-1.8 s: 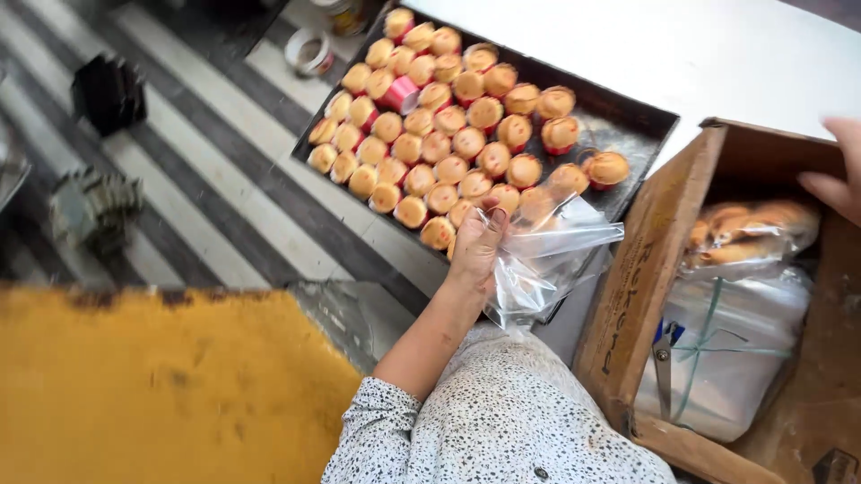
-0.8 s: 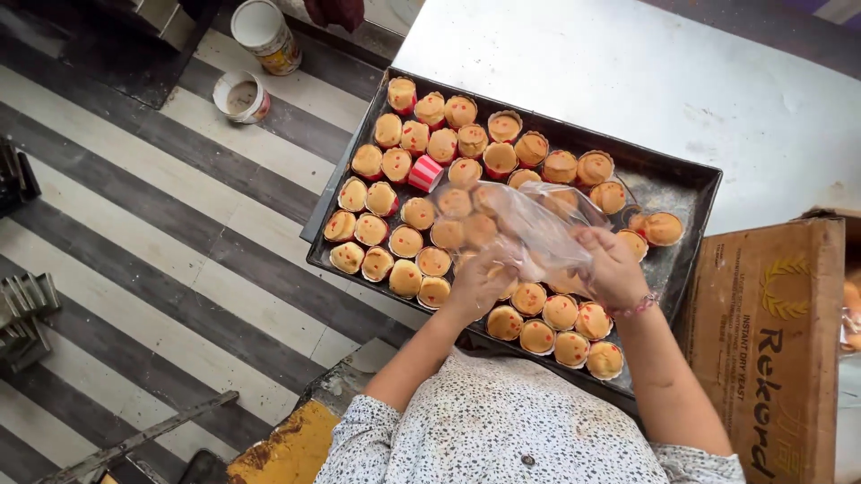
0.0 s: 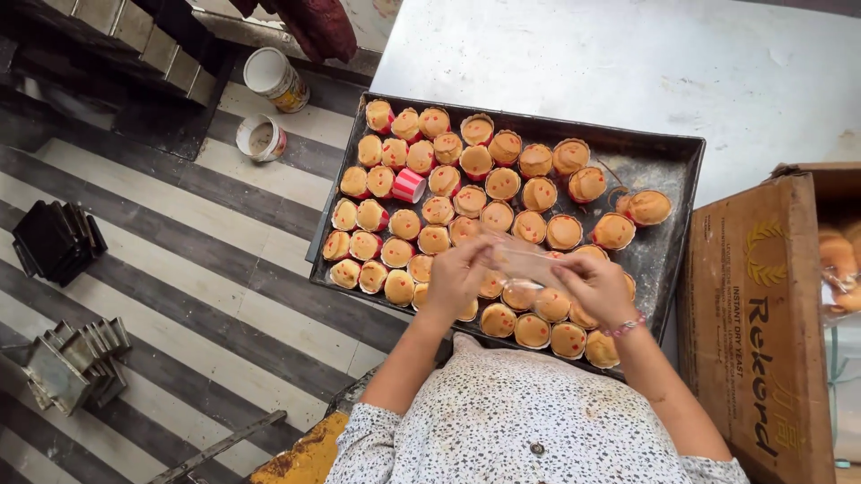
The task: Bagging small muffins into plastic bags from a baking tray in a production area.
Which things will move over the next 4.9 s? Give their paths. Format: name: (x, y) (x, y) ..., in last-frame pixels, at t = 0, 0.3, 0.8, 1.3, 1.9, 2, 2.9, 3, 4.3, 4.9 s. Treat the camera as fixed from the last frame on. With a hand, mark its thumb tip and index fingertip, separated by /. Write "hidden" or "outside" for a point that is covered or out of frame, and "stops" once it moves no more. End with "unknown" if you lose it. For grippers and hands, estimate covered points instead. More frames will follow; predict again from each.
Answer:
small clear plastic bag: (525, 265) (580, 233) (601, 295) (554, 319) (555, 286) (554, 284) (591, 313) (580, 304) (496, 254) (496, 253)
small clear plastic bag: (518, 262) (479, 225) (431, 204) (445, 202) stops
left hand: (488, 246)/(493, 236) (417, 235)/(429, 228) (421, 240)/(382, 203) (552, 320)/(534, 304) (566, 326)/(553, 283) (557, 318)/(545, 291) (588, 343)/(586, 334) (568, 341)/(568, 332) (479, 262)/(471, 260) (478, 260)/(468, 260)
right hand: (558, 269)/(560, 253) (645, 240)/(646, 238) (650, 260)/(643, 252) (554, 303)/(556, 307) (556, 309)/(573, 313) (558, 316)/(574, 315) (582, 303)/(588, 281) (577, 306)/(598, 277) (623, 325)/(622, 321) (621, 325)/(618, 322)

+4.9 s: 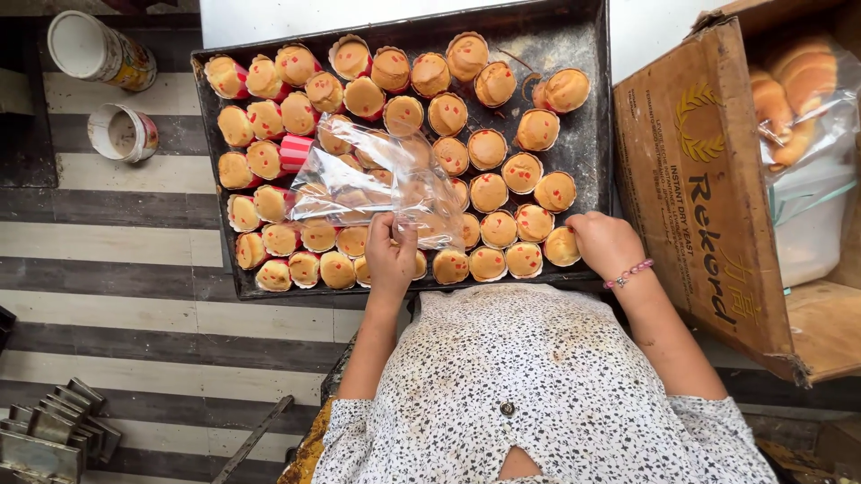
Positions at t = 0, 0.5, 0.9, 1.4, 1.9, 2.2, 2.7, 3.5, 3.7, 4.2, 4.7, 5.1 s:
small clear plastic bag: (428, 208) (428, 213) (429, 212) (426, 206) (424, 203) (450, 182) (495, 140) (561, 118) (554, 115) (542, 148) (526, 197) (595, 224)
muffin in red striped cup: (562, 246) (565, 248) (560, 252) (563, 251) (566, 252) (581, 256) (557, 247) (549, 234) (544, 237) (568, 202) (514, 214) (601, 240)
muffin in red striped cup: (534, 223) (534, 223) (534, 223) (534, 223) (546, 217) (579, 207) (555, 193) (555, 177) (543, 179) (581, 153) (542, 171) (622, 195)
left hand: (412, 224)/(401, 226) (412, 228)/(402, 230) (416, 230)/(404, 234) (413, 227)/(401, 228) (413, 226)/(400, 223) (446, 209)/(431, 195) (525, 164)/(528, 152) (522, 198)/(507, 175) (513, 190)/(492, 180) (560, 243)/(553, 242) (584, 297)/(579, 289) (577, 312)/(580, 296)
right hand: (575, 229)/(571, 226) (569, 229)/(559, 223) (566, 230)/(569, 232) (569, 231)/(569, 232) (572, 238)/(574, 240) (602, 237)/(600, 230) (572, 220)/(572, 210) (563, 202)/(566, 199) (558, 205)/(561, 202) (583, 176)/(586, 170) (536, 192)/(543, 193) (613, 220)/(618, 208)

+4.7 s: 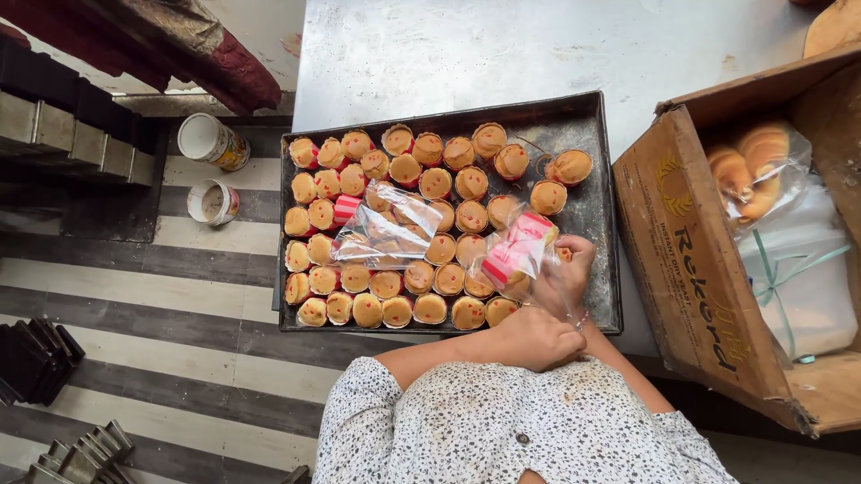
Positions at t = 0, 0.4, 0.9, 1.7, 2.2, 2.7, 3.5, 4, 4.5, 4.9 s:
small clear plastic bag: (525, 258) (585, 285) (596, 312) (592, 308) (589, 304) (606, 319) (592, 306) (559, 302) (573, 300) (573, 300)
small clear plastic bag: (385, 229) (385, 229) (385, 229) (385, 229) (385, 229) (385, 229) (385, 229) (393, 250) (464, 327) (473, 298)
muffin in red striped cup: (507, 266) (581, 297) (583, 311) (581, 308) (586, 312) (598, 316) (585, 317) (558, 323) hidden hidden
muffin in red striped cup: (534, 234) (600, 260) (597, 276) (594, 276) (592, 276) (600, 279) (586, 283) (561, 291) (572, 280) (572, 280)
left hand: (573, 354)/(569, 345) (566, 367)/(571, 353) (593, 363)/(580, 351) (614, 362)/(622, 381) (602, 349)/(621, 363) (576, 318)/(580, 289) (562, 320)/(560, 275) (406, 281)/(402, 265) (455, 327)/(474, 320) (408, 291)/(437, 265)
right hand: (535, 256)/(540, 256) (602, 286)/(605, 274) (597, 303)/(598, 296) (600, 299)/(603, 294) (594, 298)/(595, 293) (625, 306)/(612, 296) (606, 319)/(605, 315) (557, 333)/(555, 326) (507, 303)/(507, 235) (543, 293)/(531, 290)

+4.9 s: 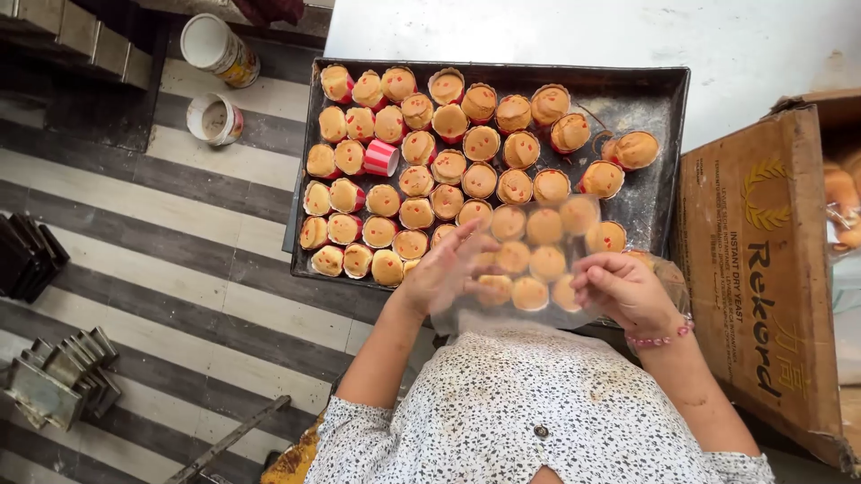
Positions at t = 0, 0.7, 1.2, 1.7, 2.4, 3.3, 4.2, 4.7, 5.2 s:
small clear plastic bag: (518, 269) (545, 270) (538, 270) (546, 274) (496, 262) (537, 247) (451, 215) stops
muffin in red striped cup: (605, 238) (605, 238) (605, 238) (605, 238) (605, 238) (605, 238) (592, 247) (589, 255) (588, 261)
left hand: (456, 252)/(485, 228) (553, 293)/(538, 267) (499, 261)/(495, 253) (512, 266)/(527, 261) (512, 275)/(510, 284) (491, 272)/(485, 267) (431, 245)/(420, 250) (432, 242)/(422, 245) (436, 240)/(426, 242)
right hand: (592, 274)/(577, 268) (542, 294)/(563, 296) (567, 277)/(592, 292) (581, 255)/(590, 258) (551, 294)/(551, 286) (540, 311)/(522, 288) (588, 260)/(613, 227) (599, 275)/(604, 267) (600, 275)/(602, 275)

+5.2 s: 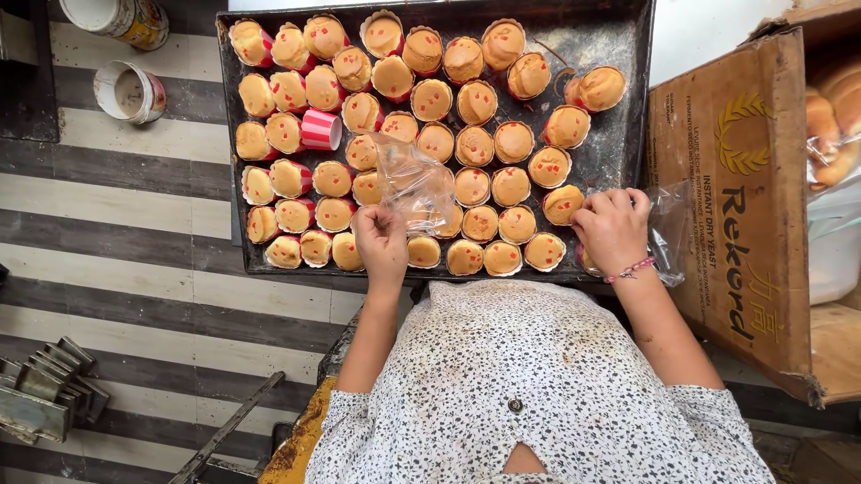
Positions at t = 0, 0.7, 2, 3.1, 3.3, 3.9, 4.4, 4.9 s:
small clear plastic bag: (413, 186) (425, 184) (530, 178) (543, 187) (528, 191) (565, 244) (548, 236) (596, 231)
muffin in red striped cup: (562, 206) (555, 210) (532, 207) (538, 149) (518, 154) (551, 209) (543, 203) (584, 204)
muffin in red striped cup: (545, 251) (543, 251) (534, 262) (508, 196) (496, 213) (548, 251) (566, 248) (587, 244)
left hand: (398, 214)/(388, 218) (410, 214)/(399, 217) (501, 203)/(513, 174) (576, 269)/(581, 255) (578, 285)/(578, 271) (520, 255)/(523, 227) (517, 242)/(521, 216) (511, 244)/(519, 208)
right hand: (576, 222)/(578, 222) (557, 235)/(560, 232) (550, 237)/(550, 228) (537, 186)/(550, 179) (514, 192)/(521, 187) (559, 222)/(564, 204) (538, 232)/(537, 216) (777, 246)/(802, 222)

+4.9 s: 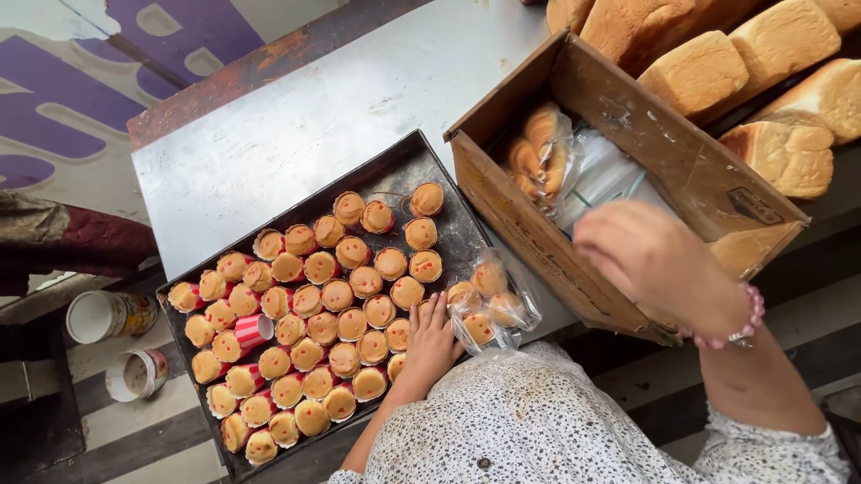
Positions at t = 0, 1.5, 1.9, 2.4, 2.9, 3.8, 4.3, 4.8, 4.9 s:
clear bag of bread rolls: (541, 155) (650, 83) (669, 207) (653, 201) (653, 201) hidden hidden hidden hidden
large clear plastic bag: hidden (541, 137) (541, 137) (518, 153) (559, 145) (447, 233) (373, 292) (347, 354) (338, 366)
left hand: (466, 341)/(456, 309) (464, 335)/(453, 314) (464, 338)/(451, 319) (458, 343)/(445, 320) (461, 350)/(440, 322) (474, 322)/(432, 279) (341, 396)/(310, 355) (309, 406)/(287, 409) (292, 419)/(249, 454)
right hand: (579, 259)/(577, 237) (663, 138)/(659, 127) (643, 179)/(626, 178) (532, 159)/(526, 140) (557, 117)/(555, 118) unknown

